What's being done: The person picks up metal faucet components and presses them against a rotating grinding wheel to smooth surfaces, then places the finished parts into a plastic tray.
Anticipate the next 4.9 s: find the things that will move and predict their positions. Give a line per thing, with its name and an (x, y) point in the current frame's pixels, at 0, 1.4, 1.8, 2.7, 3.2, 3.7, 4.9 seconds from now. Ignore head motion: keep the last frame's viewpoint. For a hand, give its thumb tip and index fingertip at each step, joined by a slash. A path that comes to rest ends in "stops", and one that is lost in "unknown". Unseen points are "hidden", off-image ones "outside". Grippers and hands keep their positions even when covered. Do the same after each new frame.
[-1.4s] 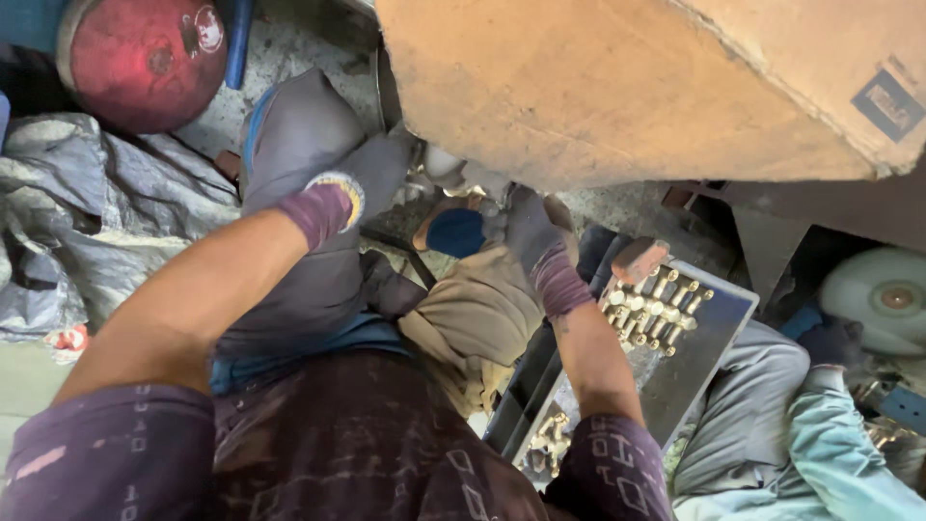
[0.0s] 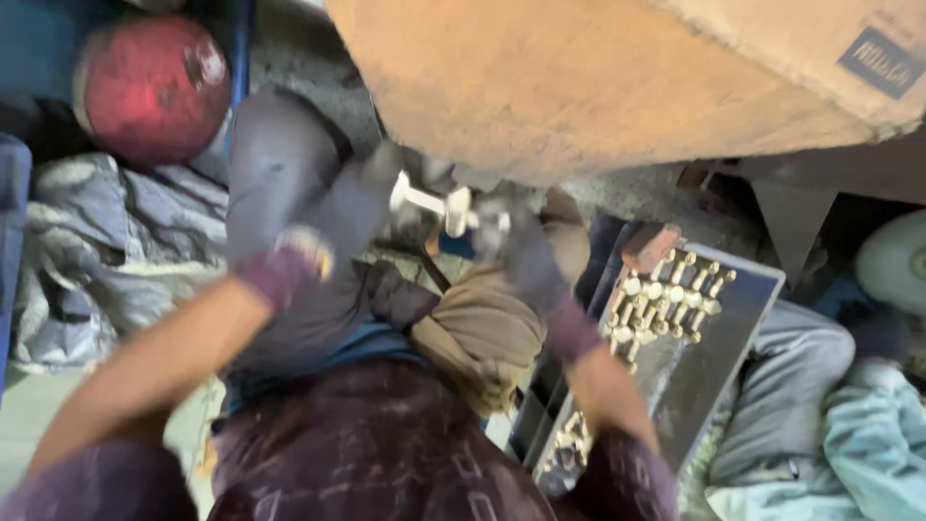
cross-shaped brass faucet body: (454, 211) (439, 197) (471, 256) (462, 208) (454, 207) (470, 205) (474, 229)
left hand: (400, 181)/(402, 179) (387, 180)/(390, 167) (421, 218)/(426, 200) (399, 197)/(397, 195) (392, 207)/(399, 182) (418, 159)/(416, 159) (409, 181)/(414, 173)
right hand: (492, 223)/(491, 215) (497, 183)/(496, 197) (507, 268)/(502, 254) (492, 222)/(499, 210) (504, 194)/(493, 205) (506, 213)/(507, 207) (494, 241)/(504, 218)

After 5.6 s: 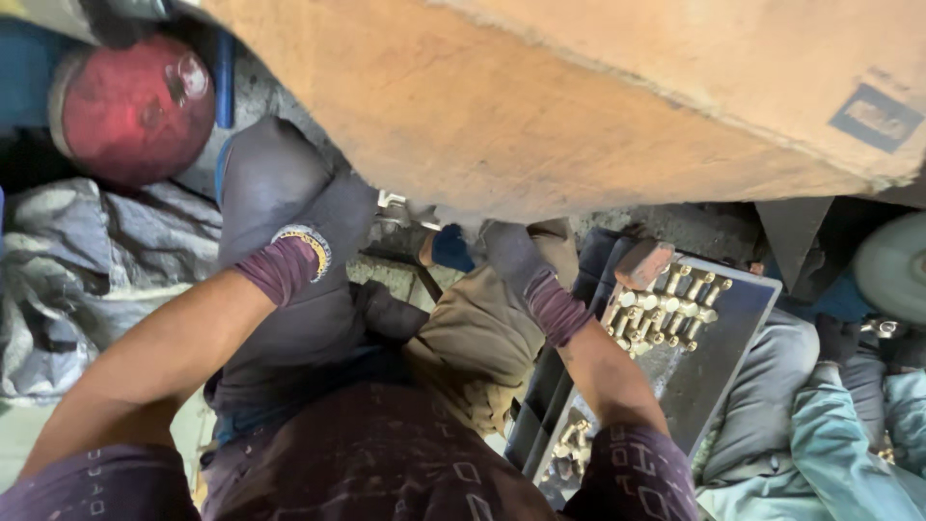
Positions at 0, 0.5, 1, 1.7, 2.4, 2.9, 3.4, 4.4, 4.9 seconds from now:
cross-shaped brass faucet body: (427, 217) (453, 227) (444, 221) (434, 196) (510, 438) (521, 395) (418, 292) (369, 197) (389, 210)
reddish-brown polishing compound bar: (644, 265) (644, 265) (644, 265) (644, 265) (644, 265) (644, 265) (641, 256) (373, 225) (545, 275)
left hand: (370, 220)/(366, 214) (392, 190)/(396, 196) (386, 177)/(382, 181) (383, 196)/(387, 207) (519, 358)/(548, 352) (505, 398)/(513, 392) (421, 283)/(430, 265) (378, 234)/(371, 195) (380, 236)/(375, 201)
right hand: (480, 222)/(467, 220) (480, 235)/(484, 218) (469, 232)/(471, 212) (486, 195)/(473, 208) (461, 480)/(492, 463) (510, 429)/(537, 426) (620, 253)/(636, 269) (363, 237)/(380, 214) (543, 253)/(555, 245)

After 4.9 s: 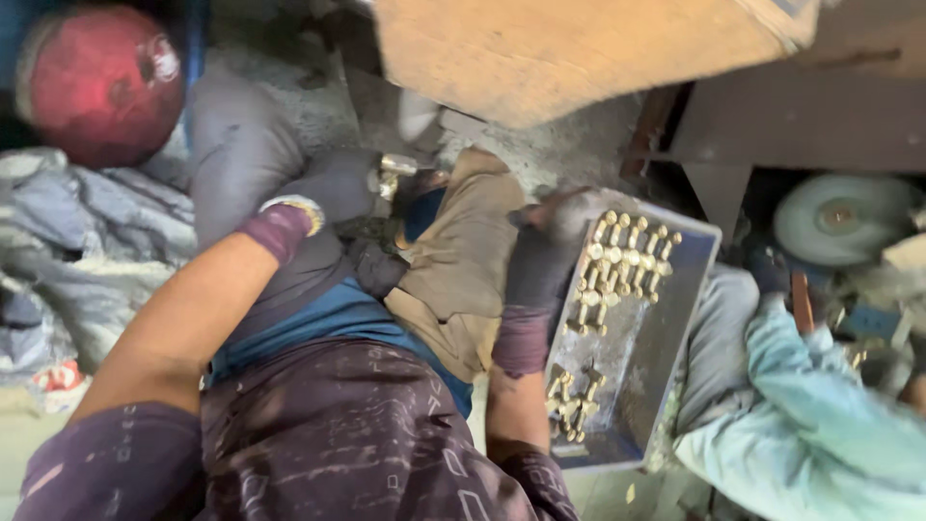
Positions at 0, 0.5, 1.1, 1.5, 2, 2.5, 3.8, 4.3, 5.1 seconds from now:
cross-shaped brass faucet body: (388, 179) (384, 203) (494, 303) (493, 321) (474, 305) (484, 328) (435, 178) (409, 189) (375, 208)
reddish-brown polishing compound bar: (547, 214) (625, 222) (611, 212) stops
left hand: (381, 204)/(374, 172) (393, 235)/(381, 200) (498, 323)/(507, 283) (498, 312)/(503, 280) (409, 249)/(443, 221) (459, 294)/(473, 268) (359, 204)/(370, 192) (353, 196)/(370, 179) (366, 172)/(378, 173)
right hand: (544, 195)/(554, 190) (634, 228)/(635, 235) (464, 332)/(474, 301) (483, 358)/(500, 288) (472, 317)/(461, 276) (493, 331)/(486, 281) (436, 188)/(437, 146) (399, 215)/(426, 181) (364, 216)/(362, 222)

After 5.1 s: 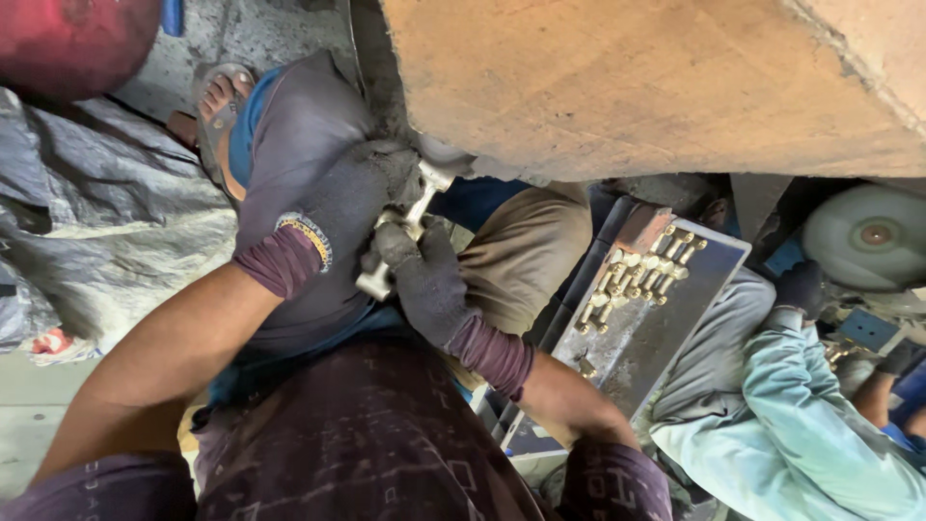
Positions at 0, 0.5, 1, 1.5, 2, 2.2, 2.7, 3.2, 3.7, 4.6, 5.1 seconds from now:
cross-shaped brass faucet body: (404, 227) (384, 234) (421, 265) (449, 200) (396, 245) (384, 242) (375, 208) (475, 348) (532, 389) (506, 333) (461, 191)
left hand: (399, 189)/(411, 188) (395, 195)/(411, 189) (392, 209)/(409, 198) (381, 211)/(400, 184) (396, 201)/(412, 187) (397, 203)/(408, 193) (391, 151)/(402, 163) (463, 353)/(486, 289) (545, 376)/(546, 335) (493, 343)/(516, 327) (378, 211)/(393, 188)
right hand: (391, 236)/(386, 235) (373, 240)/(365, 226) (395, 277)/(404, 229) (434, 225)/(480, 198) (375, 242)/(374, 240) (387, 232)/(372, 233) (363, 191)/(358, 185) (479, 325)/(448, 327) (494, 392)/(567, 354) (469, 323)/(507, 271) (461, 196)/(465, 152)

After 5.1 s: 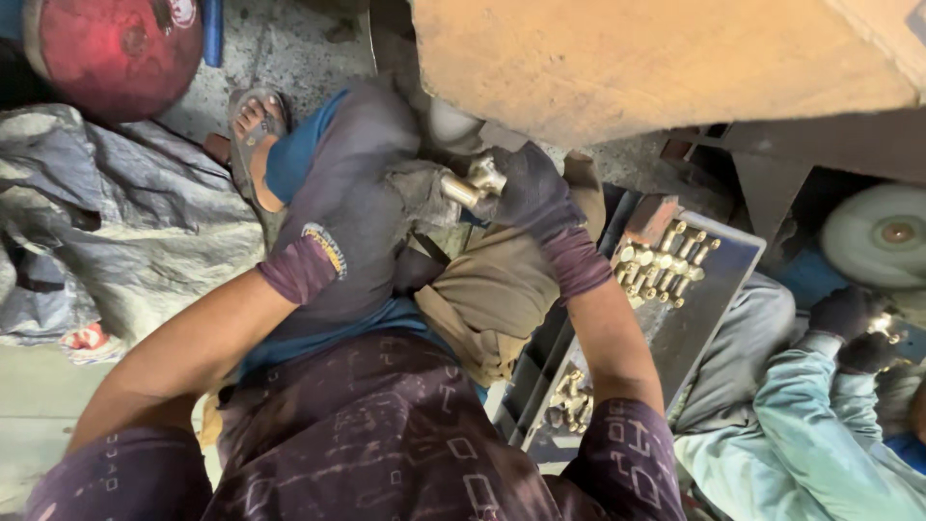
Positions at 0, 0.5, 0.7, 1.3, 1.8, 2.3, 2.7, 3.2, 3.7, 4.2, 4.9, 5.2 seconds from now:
cross-shaped brass faucet body: (477, 184) (458, 176) (446, 187) (406, 209) (402, 196) (451, 222) (453, 176) (409, 205) (387, 207) (462, 280) (564, 420) (564, 416)
left hand: (402, 201)/(416, 180) (397, 191)/(411, 175) (394, 184)/(417, 157) (406, 173)/(420, 166) (408, 171)/(423, 170) (415, 190)/(428, 178) (395, 184)/(413, 160) (392, 173)/(410, 162) (389, 180)/(413, 161) (445, 233)/(464, 223) (555, 430)/(612, 417) (592, 437)/(627, 420)
right hand: (478, 192)/(481, 149) (446, 201)/(478, 171) (421, 208)/(453, 175) (405, 211)/(391, 208) (404, 158)/(398, 169) (422, 248)/(442, 194) (446, 200)/(473, 164) (384, 214)/(392, 200) (395, 184)/(380, 194) (433, 294)/(436, 271) (492, 374)/(505, 341) (507, 370)/(530, 350)

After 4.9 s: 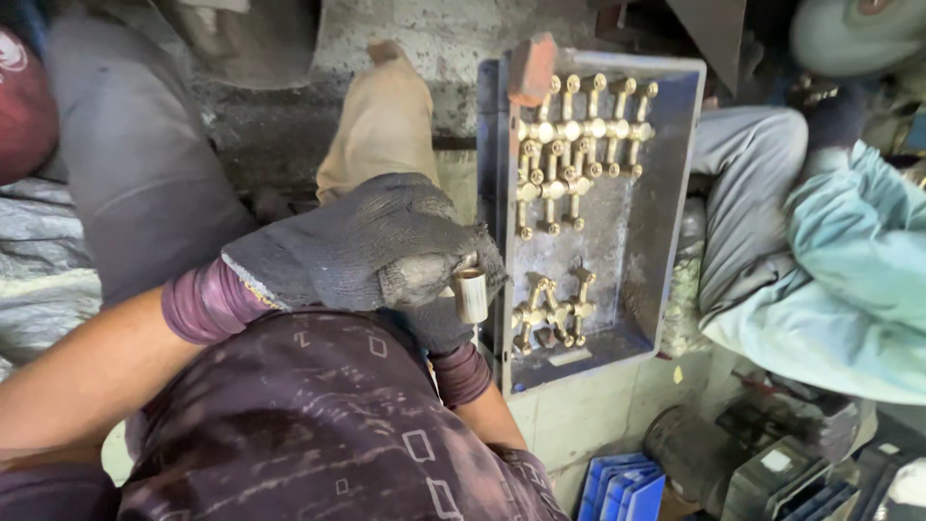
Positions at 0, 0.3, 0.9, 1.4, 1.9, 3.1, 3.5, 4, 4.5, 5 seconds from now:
cross-shaped brass faucet body: (467, 289) (474, 289) (408, 236) (274, 101) (275, 88) (163, 99) (309, 171) (427, 269) (427, 277) (396, 243)
left hand: (416, 285)/(467, 240) (445, 269)/(493, 239) (329, 214)/(355, 182) (203, 99)/(231, 86) (222, 138)/(234, 126) (169, 79)/(200, 66) (222, 140)/(249, 104) (314, 251)/(355, 260) (338, 263)/(375, 266) (341, 222)/(373, 190)
right hand: (392, 279)/(401, 241) (425, 276)/(446, 248) (420, 220)/(437, 176) (276, 137)/(271, 43) (256, 114)/(289, 70) (107, 36)/(119, 70) (261, 227)/(286, 167) (328, 249)/(362, 201) (352, 252)/(406, 213) (350, 236)/(395, 178)

